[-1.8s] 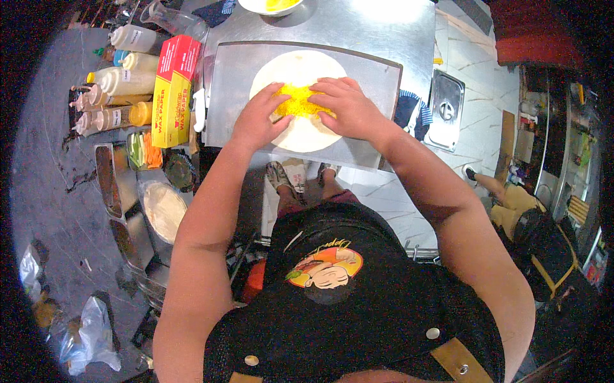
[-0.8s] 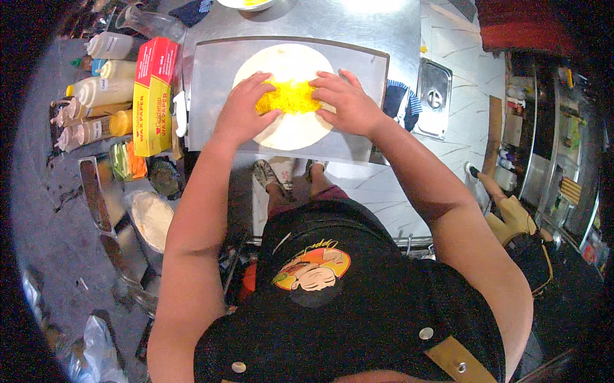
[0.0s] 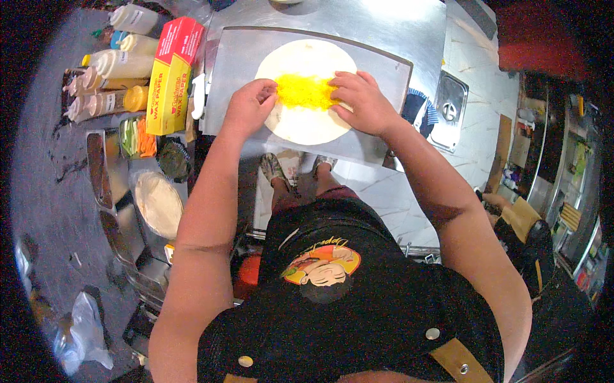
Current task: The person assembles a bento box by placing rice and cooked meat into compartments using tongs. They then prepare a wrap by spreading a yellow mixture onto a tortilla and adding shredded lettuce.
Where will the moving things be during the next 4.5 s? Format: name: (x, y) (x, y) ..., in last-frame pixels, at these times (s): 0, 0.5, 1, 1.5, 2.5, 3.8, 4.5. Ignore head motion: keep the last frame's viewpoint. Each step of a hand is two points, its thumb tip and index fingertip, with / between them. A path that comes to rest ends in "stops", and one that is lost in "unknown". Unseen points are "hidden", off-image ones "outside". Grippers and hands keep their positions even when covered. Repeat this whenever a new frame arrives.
left hand: (274, 98)/(273, 87) (249, 225)/(249, 223) (201, 307)/(193, 306) (203, 297)/(189, 289) (198, 289)/(196, 284) (199, 285)/(199, 281) (205, 286)/(202, 283)
right hand: (341, 106)/(337, 95) (345, 103)/(340, 99) (242, 154)/(236, 148) (249, 166)/(244, 158) (245, 159)/(247, 151) (249, 137)/(252, 135) (244, 152)/(247, 148)

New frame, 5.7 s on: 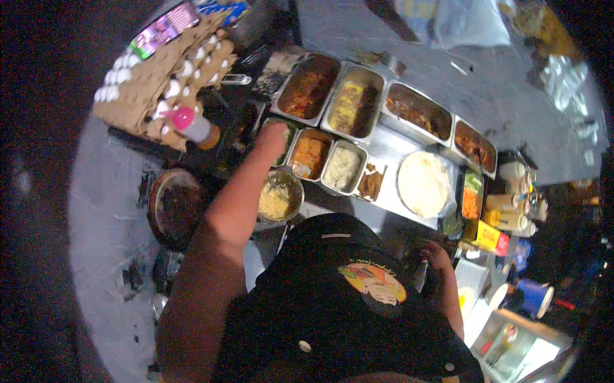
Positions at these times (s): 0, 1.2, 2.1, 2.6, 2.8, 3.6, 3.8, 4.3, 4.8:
handful of shredded lettuce: (282, 130) (451, 211) (452, 299) (456, 300) stops
left hand: (275, 134)/(277, 132) (450, 219)/(452, 212) (454, 296)/(456, 296) (460, 293)/(462, 293) (457, 293)/(458, 294) (385, 188)/(382, 191) (288, 132)/(286, 132) (261, 152)/(255, 142) (253, 147)/(251, 143)
right hand: (416, 250)/(416, 244) (427, 319)/(427, 316) (435, 330)/(435, 326) (450, 310)/(454, 306) (450, 313)/(454, 307) (449, 305)/(448, 302) (451, 291)/(450, 288) (438, 283)/(438, 281) (431, 288)/(430, 285)

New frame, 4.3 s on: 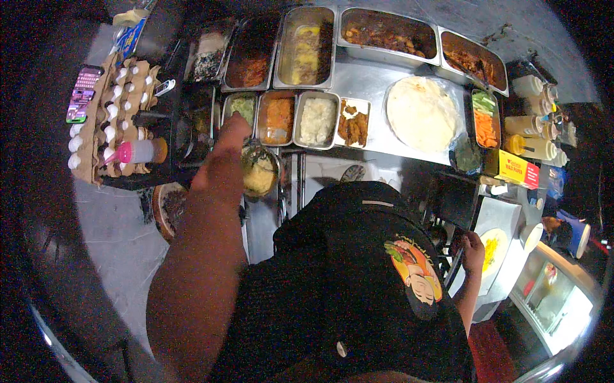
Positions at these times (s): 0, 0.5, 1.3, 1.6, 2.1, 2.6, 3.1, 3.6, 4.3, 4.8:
handful of shredded lettuce: hidden hidden hidden hidden (246, 111) (250, 112) (237, 113) (423, 142) (502, 270) (506, 271)
left hand: (244, 127)/(237, 119) (237, 125)/(235, 121) (232, 112)/(232, 102) (239, 111)/(239, 99) (238, 113)/(235, 105) (246, 117)/(244, 106) (235, 111)/(234, 105) (407, 137)/(409, 127) (492, 250)/(494, 252) (487, 249)/(489, 250)
right hand: (466, 237)/(466, 233) (458, 242)/(458, 237) (451, 250)/(452, 248) (451, 257)/(453, 254) (453, 263)/(452, 263) (455, 272)/(454, 270) (452, 271)/(451, 270) (444, 280)/(444, 279) (453, 300)/(451, 295) (486, 263)/(489, 261)

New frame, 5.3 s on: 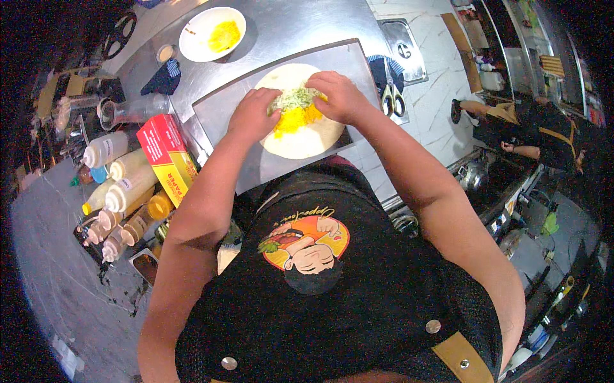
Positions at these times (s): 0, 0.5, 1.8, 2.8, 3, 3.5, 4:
handful of shredded lettuce: (296, 99) (301, 98) (279, 126) stops
left hand: (277, 110)/(278, 97) (279, 112)/(277, 101) (272, 320)/(273, 320) (277, 294)/(269, 294) (278, 293)/(274, 293) (282, 302)/(279, 302) (280, 305)/(278, 304)
right hand: (317, 98)/(312, 89) (327, 98)/(322, 90) (280, 144)/(278, 139) (292, 218)/(289, 208) (297, 214)/(295, 204) (300, 189)/(296, 182) (291, 192)/(287, 185)

